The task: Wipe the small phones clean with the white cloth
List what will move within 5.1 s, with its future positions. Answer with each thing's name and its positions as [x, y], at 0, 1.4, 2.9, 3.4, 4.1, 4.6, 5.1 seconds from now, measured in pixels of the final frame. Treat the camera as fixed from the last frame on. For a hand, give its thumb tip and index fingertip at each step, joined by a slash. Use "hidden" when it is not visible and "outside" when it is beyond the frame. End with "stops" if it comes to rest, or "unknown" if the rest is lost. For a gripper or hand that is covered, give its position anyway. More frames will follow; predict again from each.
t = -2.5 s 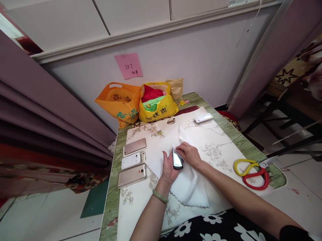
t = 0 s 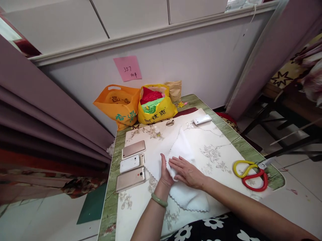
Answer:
right hand: [175, 176]/[169, 162] [171, 163]/[165, 156] [174, 161]/[168, 154] [177, 160]/[172, 152] [176, 164]/[170, 156] stops

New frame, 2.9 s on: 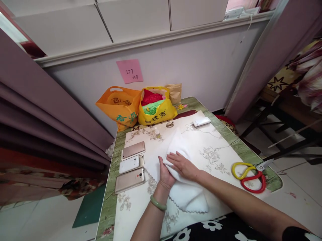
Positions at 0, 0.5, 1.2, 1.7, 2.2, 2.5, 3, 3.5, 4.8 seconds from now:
white cloth: [183, 174] [184, 175] [183, 175] [184, 175] [183, 175] [183, 174] [182, 173] [182, 170] [184, 185]
left hand: [161, 155]/[173, 151] [162, 155]/[173, 151] [162, 155]/[174, 152] [162, 156]/[174, 152] [162, 156]/[173, 153] [162, 155]/[173, 151] [162, 156]/[173, 152] [168, 156]/[173, 153] [159, 163]/[171, 157]
right hand: [173, 162]/[167, 154] [176, 161]/[171, 153] [175, 165]/[169, 157] [175, 164]/[170, 156] [174, 165]/[169, 157] [175, 165]/[172, 154] [192, 185]/[193, 178] [195, 187]/[199, 182] [173, 175]/[169, 163]

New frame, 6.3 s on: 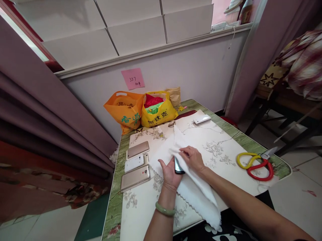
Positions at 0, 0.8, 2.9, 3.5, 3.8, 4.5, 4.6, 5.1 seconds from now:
small black phone: [179, 166] [178, 173] [179, 172] [180, 174] [178, 165] [177, 163] stops
left hand: [162, 158]/[176, 151] [164, 157]/[177, 151] [176, 160]/[177, 155] [164, 158]/[175, 152] [173, 158]/[175, 152] [171, 157]/[176, 153] [171, 156]/[177, 152] [175, 157]/[178, 152]
right hand: [178, 157]/[177, 156] [175, 164]/[174, 149] [178, 165]/[172, 155] [176, 168]/[170, 158] [186, 149]/[184, 149] [187, 154]/[183, 149] [183, 164]/[178, 157] [182, 164]/[177, 163]

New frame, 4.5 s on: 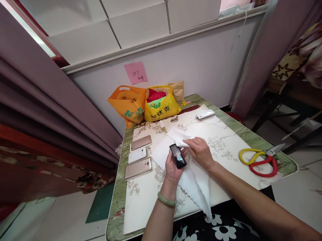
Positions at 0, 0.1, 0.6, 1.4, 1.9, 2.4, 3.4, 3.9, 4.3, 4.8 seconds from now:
right hand: [187, 148]/[184, 143] [183, 157]/[178, 151] [182, 157]/[177, 156] [182, 150]/[179, 148] [182, 153]/[178, 152] [182, 157]/[178, 156] [180, 155]/[178, 155] [189, 137]/[186, 136] [180, 148]/[179, 148] [183, 141]/[182, 138]

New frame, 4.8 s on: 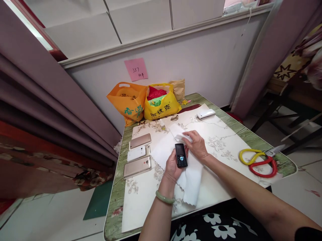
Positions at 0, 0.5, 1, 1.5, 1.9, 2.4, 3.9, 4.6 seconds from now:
right hand: [183, 140]/[182, 136] [184, 154]/[179, 154] [185, 151]/[179, 150] [187, 164]/[179, 164] [183, 145]/[178, 143] [182, 152]/[177, 150] [184, 146]/[180, 145] [184, 155]/[180, 155]

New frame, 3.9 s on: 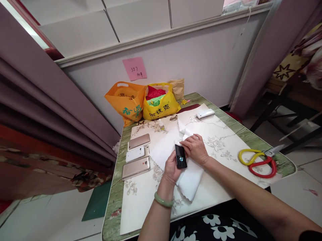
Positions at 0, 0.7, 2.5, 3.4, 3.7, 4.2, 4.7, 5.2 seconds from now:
right hand: [183, 146]/[180, 146] [184, 155]/[179, 155] [180, 164]/[177, 162] [178, 143]/[178, 143] [179, 160]/[178, 160] [178, 142]/[179, 142] [186, 140]/[186, 142] [186, 143]/[186, 145]

